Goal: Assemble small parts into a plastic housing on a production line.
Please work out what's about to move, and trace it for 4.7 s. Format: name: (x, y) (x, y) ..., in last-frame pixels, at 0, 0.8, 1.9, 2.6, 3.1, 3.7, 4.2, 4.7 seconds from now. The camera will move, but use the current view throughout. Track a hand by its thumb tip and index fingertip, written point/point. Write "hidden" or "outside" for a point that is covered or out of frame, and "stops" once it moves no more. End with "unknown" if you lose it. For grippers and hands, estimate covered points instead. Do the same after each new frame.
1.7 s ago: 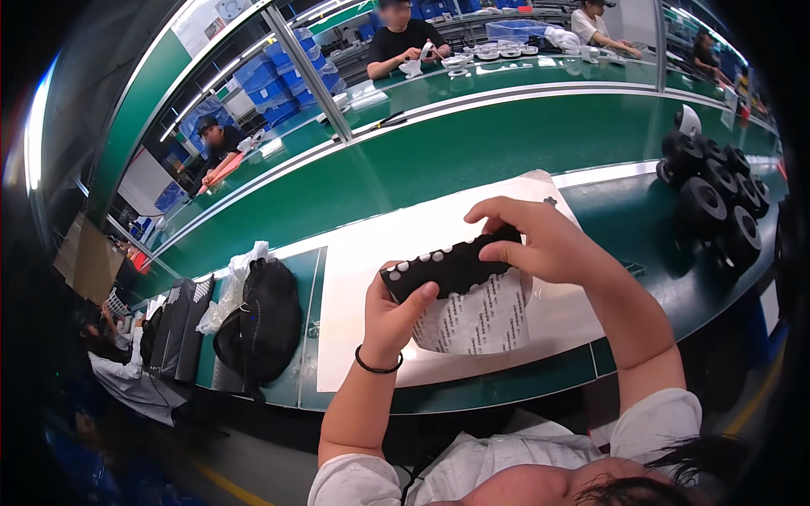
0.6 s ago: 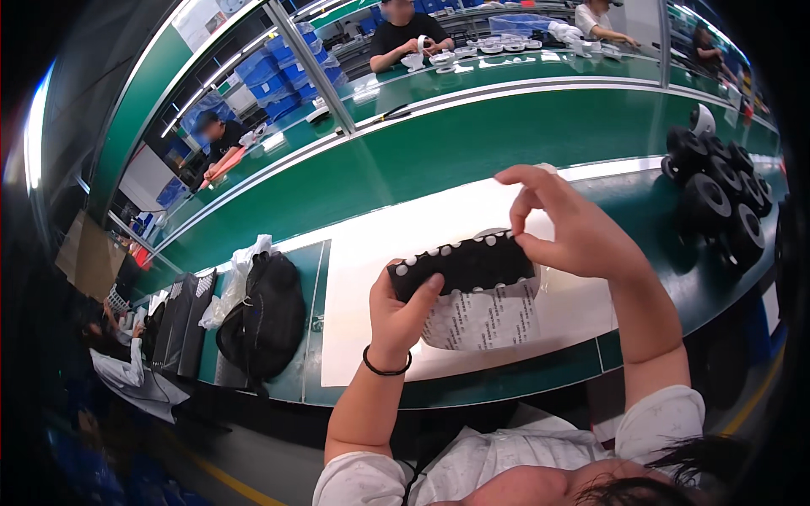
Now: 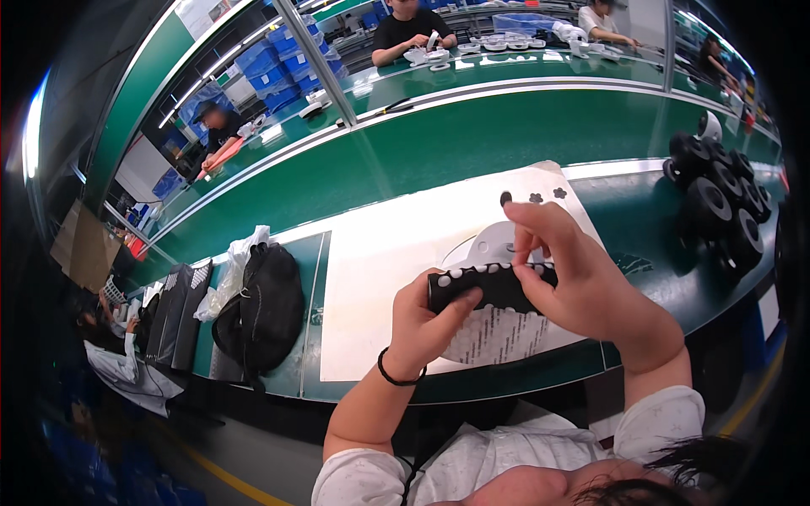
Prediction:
black adhesive pad sheet: (491, 290) (512, 336) (510, 336) (511, 335) (511, 334) (511, 339) (512, 338) (514, 352)
small round black pad: hidden (509, 196) (493, 195) (499, 176) (502, 191) (505, 210) (483, 243) (483, 243)
small round black pad: (505, 199) (504, 156) (498, 172) (501, 158) (483, 209) (504, 150) (469, 184) (486, 235)
left hand: (474, 291)/(464, 289) (486, 339)/(479, 328) (483, 339)/(482, 324) (488, 338)/(481, 326) (484, 338)/(473, 329) (480, 341)/(475, 330) (483, 342)/(482, 320) (483, 353)/(480, 339)
right hand: (527, 268)/(506, 206) (529, 230)/(509, 162) (535, 244)/(505, 183) (534, 226)/(507, 159) (538, 258)/(493, 212) (518, 220)/(508, 154) (496, 244)/(472, 194) (522, 288)/(501, 261)

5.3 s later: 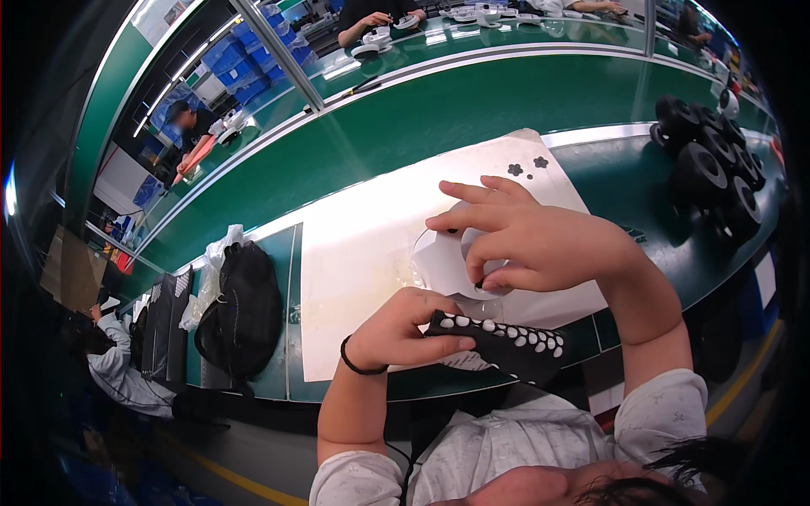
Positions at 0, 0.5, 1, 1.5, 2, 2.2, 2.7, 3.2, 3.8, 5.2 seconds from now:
black adhesive pad sheet: (499, 344) (499, 344) (500, 345) (498, 347) (501, 348) (497, 345) (485, 354) (455, 344) (455, 347) (497, 338)
white round plastic housing: (449, 258) (449, 258) (449, 258) (449, 258) (449, 258) (449, 258) (449, 258) (449, 258) (449, 258) (474, 246)
right hand: (495, 281)/(492, 277) (492, 289)/(492, 284) (503, 290)/(496, 281) (514, 313)/(496, 292) (514, 317)/(487, 306) (519, 308)/(497, 298) (475, 346)/(422, 335) (486, 353)/(420, 348) (480, 357)/(442, 346) (528, 283)/(503, 272)

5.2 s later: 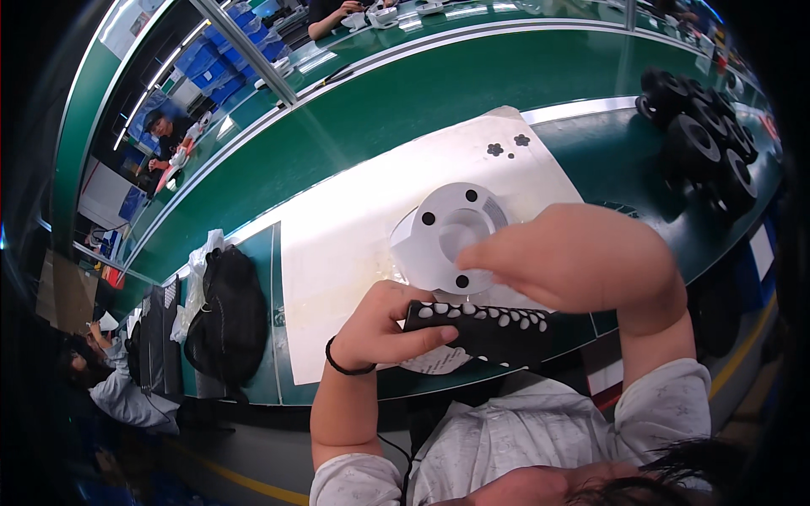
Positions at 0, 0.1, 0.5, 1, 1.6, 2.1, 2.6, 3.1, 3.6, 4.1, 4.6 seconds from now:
black adhesive pad sheet: (481, 333) (480, 333) (475, 332) (477, 330) (474, 330) (472, 330) (463, 326) (432, 262) (423, 252) (433, 255) (409, 263)
white round plastic housing: (447, 238) (449, 238) (456, 238) (454, 238) (454, 241) (459, 239) (461, 241) (480, 125) (522, 84) (468, 78) (722, 67)
small round black pad: (471, 195) (472, 197) (468, 194) (464, 198) (461, 197) (458, 197) (453, 200) (465, 87) hidden hidden hidden
small round black pad: (428, 218) (429, 220) (425, 218) (421, 221) (417, 221) (416, 220) (411, 222) (450, 134) hidden hidden hidden
small round black pad: (462, 281) (461, 281) (458, 281) (453, 283) (451, 283) (447, 281) (442, 283) (490, 151) hidden hidden hidden
left hand: (448, 337)/(453, 321) (445, 336)/(449, 322) (444, 334)/(444, 324) (442, 336)/(433, 330) (441, 334)/(427, 334) (436, 334)/(423, 334) (432, 337)/(420, 332) (390, 266)/(397, 234) (383, 259)/(396, 231) (389, 263)/(400, 228) (393, 263)/(402, 231)
right hand: (509, 275)/(481, 264) (507, 302)/(475, 285) (509, 228)/(479, 182) (515, 247)/(454, 175) (503, 243)/(445, 182) (502, 242)/(444, 182) (490, 254)/(438, 192) (498, 101)/(482, 102) (498, 110)/(493, 98) (455, 122)/(460, 120) (710, 392)/(665, 351)

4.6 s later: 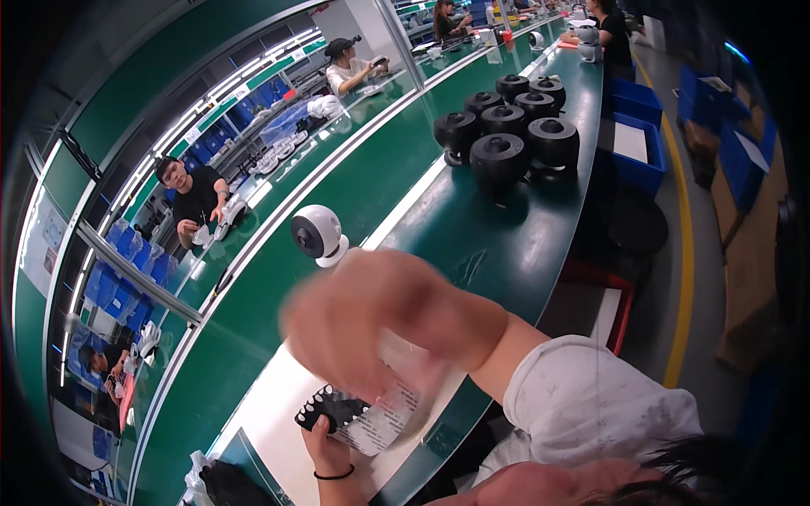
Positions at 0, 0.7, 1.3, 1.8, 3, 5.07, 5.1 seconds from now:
black adhesive pad sheet: (338, 411) (348, 401) (344, 402) (340, 403) (358, 399) stops
right hand: (439, 395)/(386, 396) (509, 493)/(467, 487) (462, 498)/(449, 489) (499, 493)/(462, 485) (616, 385)/(576, 413) (595, 381)/(558, 420) (585, 382)/(548, 420)

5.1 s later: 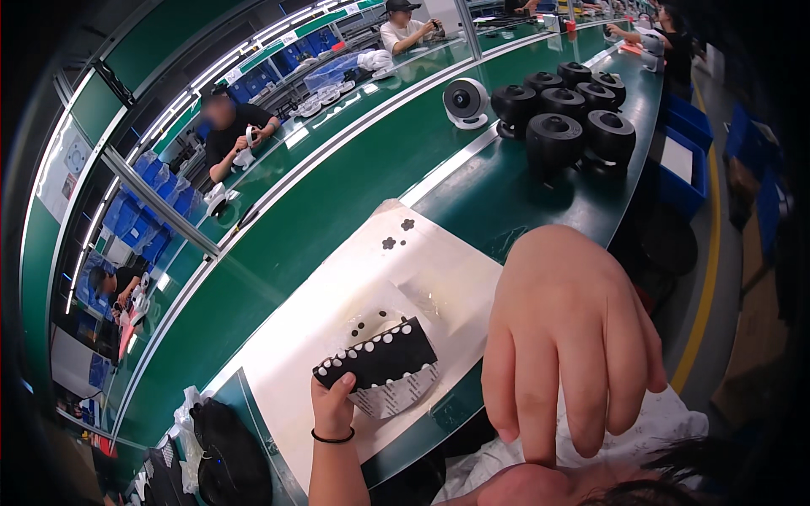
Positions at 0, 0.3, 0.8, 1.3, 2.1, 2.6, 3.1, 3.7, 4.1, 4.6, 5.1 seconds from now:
left hand: (350, 374)/(346, 356) (357, 370)/(353, 351) (354, 371)/(350, 348) (352, 372)/(346, 347) (354, 372)/(347, 351) (356, 372)/(348, 351) (353, 373)/(345, 352) (349, 378)/(342, 353) (344, 379)/(340, 354) (330, 384)/(331, 349) (330, 383)/(327, 353)
right hand: (663, 381)/(617, 417) (678, 382)/(636, 419) (672, 395)/(628, 428) (673, 393)/(625, 426) (668, 394)/(620, 433) (669, 390)/(622, 425) (666, 422)/(640, 417) (666, 402)/(642, 396) (675, 389)/(652, 379) (691, 385)/(670, 375) (684, 386)/(663, 375)

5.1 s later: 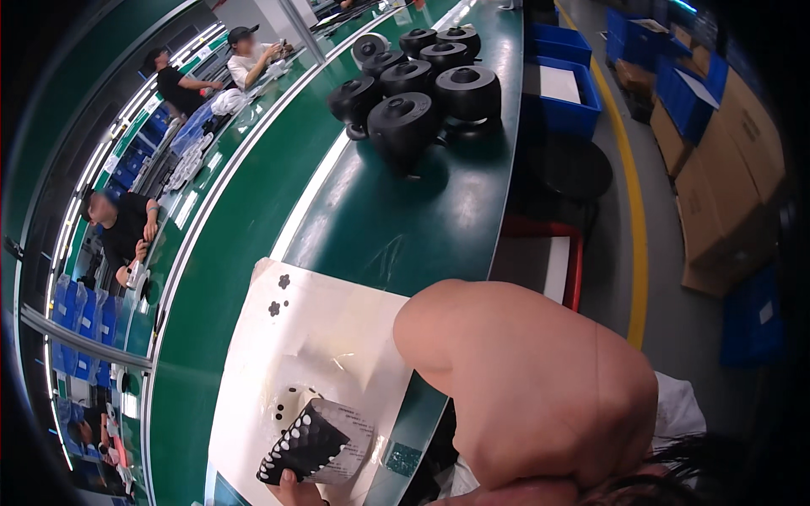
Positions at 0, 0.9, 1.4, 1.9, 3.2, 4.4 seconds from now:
black adhesive pad sheet: (306, 445) (317, 432) stops
left hand: (281, 474)/(268, 445) (298, 460)/(280, 443) stops

